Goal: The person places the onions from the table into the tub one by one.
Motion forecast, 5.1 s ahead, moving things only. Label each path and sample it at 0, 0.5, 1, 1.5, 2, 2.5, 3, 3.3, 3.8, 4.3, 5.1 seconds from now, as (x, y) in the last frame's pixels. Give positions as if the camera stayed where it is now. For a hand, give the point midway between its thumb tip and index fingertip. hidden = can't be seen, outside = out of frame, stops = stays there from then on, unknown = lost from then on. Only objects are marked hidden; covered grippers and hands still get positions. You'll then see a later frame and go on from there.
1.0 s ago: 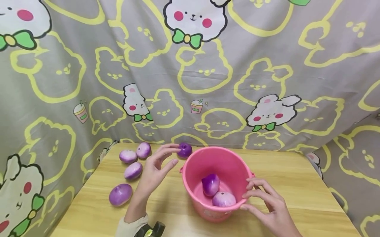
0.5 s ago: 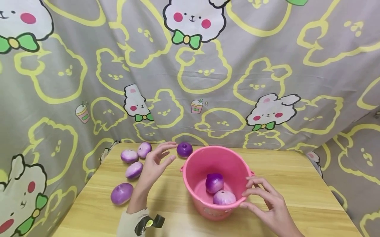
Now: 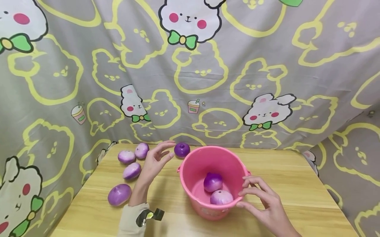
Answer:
left hand: (174, 150) (177, 150) (178, 149) (179, 148) (179, 147) (179, 147) (182, 148) stops

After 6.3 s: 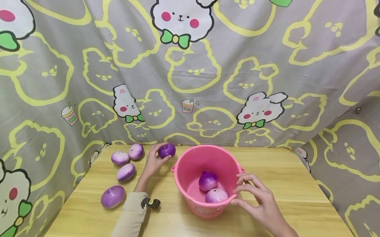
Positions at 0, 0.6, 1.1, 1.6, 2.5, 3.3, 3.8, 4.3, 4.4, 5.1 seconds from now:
dark purple onion: (167, 151) (162, 151) (160, 150) (159, 148) (157, 144) (158, 144) (160, 145) (161, 146) stops
left hand: (168, 151) (164, 151) (161, 150) (160, 148) (158, 145) (159, 145) (160, 147) (161, 148) stops

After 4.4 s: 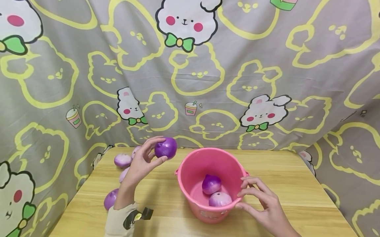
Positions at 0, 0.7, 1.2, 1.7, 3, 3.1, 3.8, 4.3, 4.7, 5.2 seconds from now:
dark purple onion: (166, 148) (168, 150) (169, 150) (173, 150) (181, 154) (182, 154) (187, 157) (196, 175) (197, 194) (197, 194)
left hand: (165, 150) (167, 152) (167, 153) (172, 153) (180, 158) (180, 158) (185, 161) (188, 163) (188, 163) (184, 161)

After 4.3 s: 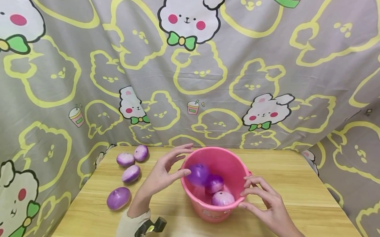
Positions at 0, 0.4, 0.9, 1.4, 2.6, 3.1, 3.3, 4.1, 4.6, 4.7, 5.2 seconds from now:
dark purple onion: (198, 174) (200, 194) stops
left hand: (191, 162) (190, 162) (187, 161) (180, 163) (157, 170) (152, 173) (149, 173) (139, 179) (136, 182) (135, 183) (131, 187)

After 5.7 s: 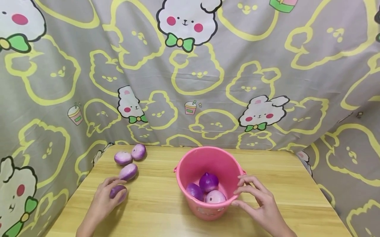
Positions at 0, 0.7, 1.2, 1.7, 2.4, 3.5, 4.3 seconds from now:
large light purple onion: (117, 194) (118, 195) (119, 195) (120, 194) (117, 188) (119, 176) (127, 169)
left hand: (124, 188) (125, 193) (125, 194) (126, 193) (122, 184) (125, 172) (133, 166)

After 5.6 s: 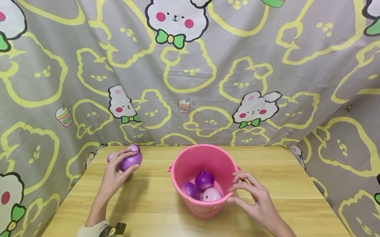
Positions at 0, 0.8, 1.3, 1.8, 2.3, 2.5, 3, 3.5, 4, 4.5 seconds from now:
large light purple onion: (130, 162) (131, 158) (135, 156) (138, 154) (140, 152) (142, 152) (147, 149) (150, 149) (153, 149) (156, 150)
left hand: (136, 161) (138, 158) (141, 156) (144, 154) (147, 154) (148, 153) (153, 152) (154, 151) (157, 152) (162, 153)

